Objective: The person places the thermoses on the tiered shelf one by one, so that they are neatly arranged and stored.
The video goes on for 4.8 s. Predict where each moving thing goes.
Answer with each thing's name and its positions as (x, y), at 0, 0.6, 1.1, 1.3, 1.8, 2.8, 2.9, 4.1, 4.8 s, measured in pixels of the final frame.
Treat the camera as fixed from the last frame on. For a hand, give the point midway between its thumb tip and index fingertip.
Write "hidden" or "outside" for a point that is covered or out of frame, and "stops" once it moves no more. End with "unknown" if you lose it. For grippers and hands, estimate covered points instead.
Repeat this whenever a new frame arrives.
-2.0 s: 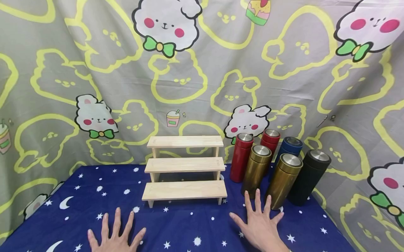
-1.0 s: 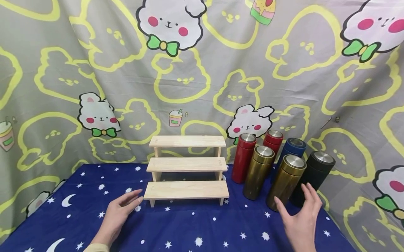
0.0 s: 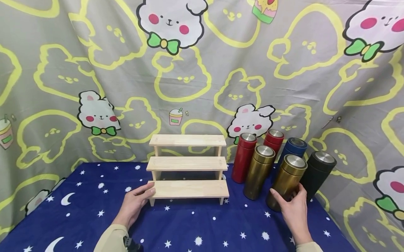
gold thermos: (287, 182) (287, 182) (286, 184) (281, 184) (261, 182) (230, 160) (227, 157) (200, 138) (188, 127)
right hand: (287, 187) (287, 189) (283, 191) (279, 191) (260, 187) (228, 166) (225, 162) (199, 142) (186, 132)

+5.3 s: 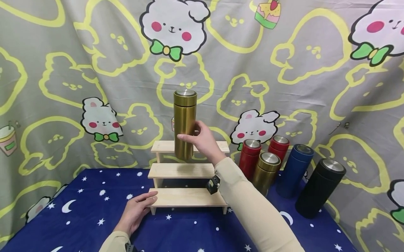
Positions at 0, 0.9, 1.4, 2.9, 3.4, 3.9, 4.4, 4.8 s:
gold thermos: (184, 125) (177, 116) stops
right hand: (183, 129) (175, 119) (176, 122) (209, 140) (226, 154) (240, 166) (255, 179) (271, 185)

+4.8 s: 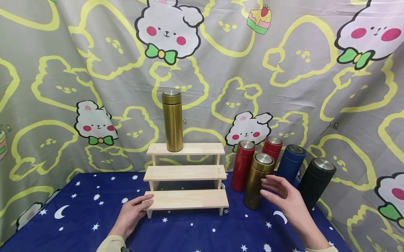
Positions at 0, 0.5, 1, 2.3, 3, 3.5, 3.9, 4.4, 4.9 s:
gold thermos: (258, 181) (258, 181) (258, 181) (258, 180) (258, 180) (257, 178) (254, 175) (243, 171) (231, 162)
right hand: (265, 184) (276, 183) (271, 184) (260, 181) (260, 180) (260, 179) (257, 175) (246, 171) (233, 163)

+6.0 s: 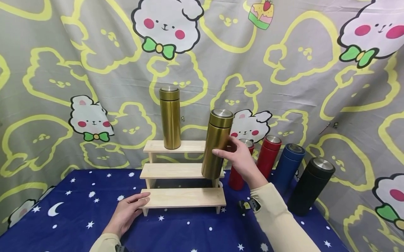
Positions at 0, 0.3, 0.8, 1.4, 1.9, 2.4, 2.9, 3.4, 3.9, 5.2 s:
gold thermos: (217, 144) (213, 139) (210, 131) (208, 122) (210, 118) stops
right hand: (218, 143) (214, 137) (210, 130) (209, 121) (210, 116) (209, 113) (210, 117) (214, 117) (221, 126) (259, 154)

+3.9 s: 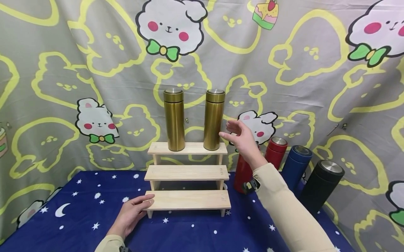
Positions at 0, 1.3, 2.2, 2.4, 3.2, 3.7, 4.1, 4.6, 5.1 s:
right hand: (225, 127) (265, 156) (256, 165) (253, 165) (249, 164) (247, 164) (247, 164) (249, 164) (251, 162)

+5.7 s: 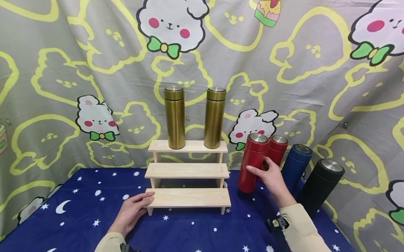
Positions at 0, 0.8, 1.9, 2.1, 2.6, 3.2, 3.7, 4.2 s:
red thermos: (252, 163) (249, 161) (230, 162) (226, 161) (213, 158) (201, 157) (191, 155) (182, 151)
right hand: (254, 160) (250, 160) (230, 160) (227, 159) (213, 156) (200, 156) (191, 153) (182, 148)

